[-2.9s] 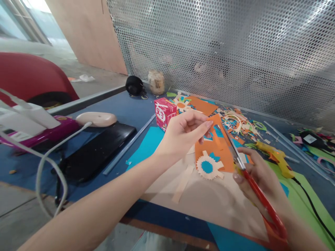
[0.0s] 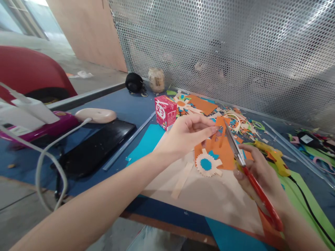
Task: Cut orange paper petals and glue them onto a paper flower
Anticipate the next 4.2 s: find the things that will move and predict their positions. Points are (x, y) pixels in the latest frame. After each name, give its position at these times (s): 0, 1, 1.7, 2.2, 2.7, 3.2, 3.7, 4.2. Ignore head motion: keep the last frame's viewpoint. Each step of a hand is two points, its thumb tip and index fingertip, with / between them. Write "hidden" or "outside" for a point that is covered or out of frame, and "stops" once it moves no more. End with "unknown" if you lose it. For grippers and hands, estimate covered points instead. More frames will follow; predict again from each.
left hand: (219, 129)/(216, 129) (219, 131)/(215, 131) (226, 137)/(215, 133) (228, 135)/(216, 133) (218, 129)/(216, 128) (217, 125)/(215, 125) stops

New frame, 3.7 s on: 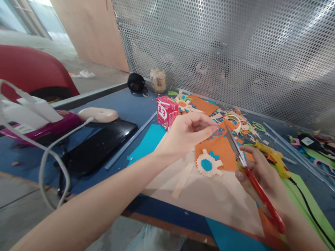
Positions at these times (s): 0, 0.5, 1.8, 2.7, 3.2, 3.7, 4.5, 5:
left hand: (220, 128)/(218, 129) (220, 126)/(218, 127) (219, 129)/(217, 131) (219, 128)/(216, 128) (219, 125)/(215, 125) (223, 129)/(221, 124) (220, 127)/(214, 114) (223, 131)/(212, 113)

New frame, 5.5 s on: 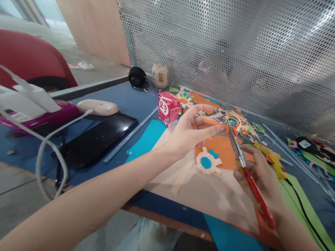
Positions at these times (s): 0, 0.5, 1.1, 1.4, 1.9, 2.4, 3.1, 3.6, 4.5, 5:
small orange paper petal cutout: (219, 126) (216, 123) (217, 124) (218, 123) (216, 120) (218, 120) (219, 121) (219, 122) (221, 124) (230, 122)
left hand: (225, 129)/(214, 111) (225, 128)/(213, 110) (225, 132)/(218, 113) (225, 128)/(218, 112) (223, 124)/(215, 110) (222, 122)/(217, 106) (222, 119)/(213, 107) (220, 123)/(213, 109) (223, 121)/(216, 109) (228, 132)/(209, 105)

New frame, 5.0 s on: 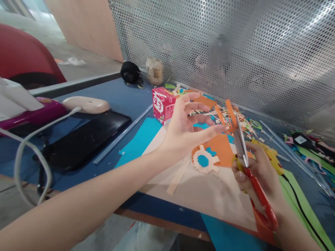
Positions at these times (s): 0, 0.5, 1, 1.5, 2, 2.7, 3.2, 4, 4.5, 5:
red and yellow handled scissors: (245, 165) (243, 165) (243, 165) (243, 165) (243, 165) (244, 165) (244, 164) (251, 151) (253, 149) (265, 141)
small orange paper petal cutout: (228, 119) (225, 121) (225, 121) (226, 121) (226, 121) (226, 124) (226, 125) (227, 146) (231, 142) (252, 131)
left hand: (226, 129)/(205, 100) (232, 135)/(216, 107) (230, 134)/(217, 109) (228, 134)/(216, 110) (228, 136)/(219, 113) (227, 137)/(220, 116) (227, 138)/(222, 118) (230, 156)/(221, 137) (217, 156)/(217, 132) (214, 144)/(218, 130)
right hand: (232, 167)/(237, 147) (230, 168)/(234, 147) (230, 168)/(235, 147) (228, 168)/(235, 147) (228, 168)/(235, 147) (230, 167)/(236, 147) (229, 167)/(236, 147) (229, 156)/(241, 140) (239, 149)/(248, 137) (254, 137)/(265, 131)

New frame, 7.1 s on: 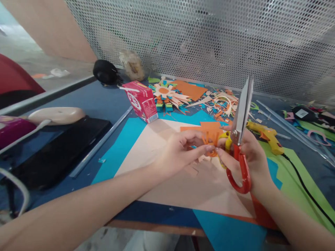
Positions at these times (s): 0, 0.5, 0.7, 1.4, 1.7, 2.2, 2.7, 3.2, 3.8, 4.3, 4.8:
small orange paper petal cutout: (211, 140) (212, 147) stops
left hand: (214, 148)/(206, 149) (213, 146)/(206, 152) (215, 149)/(210, 152) (216, 151)/(212, 152) (217, 151)/(211, 153) (213, 144)/(209, 147) (211, 143)/(209, 148) (210, 143)/(209, 148) stops

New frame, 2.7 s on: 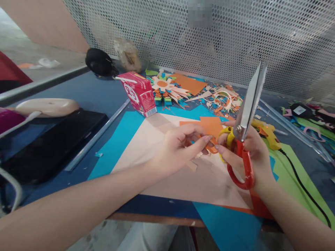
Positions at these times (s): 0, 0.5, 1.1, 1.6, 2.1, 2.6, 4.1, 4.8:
small orange paper petal cutout: (211, 145) (211, 144) (211, 144) (211, 144) (211, 144) (212, 143) (208, 138) (208, 139)
left hand: (212, 137)/(210, 142) (211, 137)/(210, 142) (209, 136)/(209, 140) (211, 137)/(209, 141) (209, 138)/(211, 142) (209, 137)/(210, 142) (215, 143)/(208, 120) (212, 144)/(210, 122)

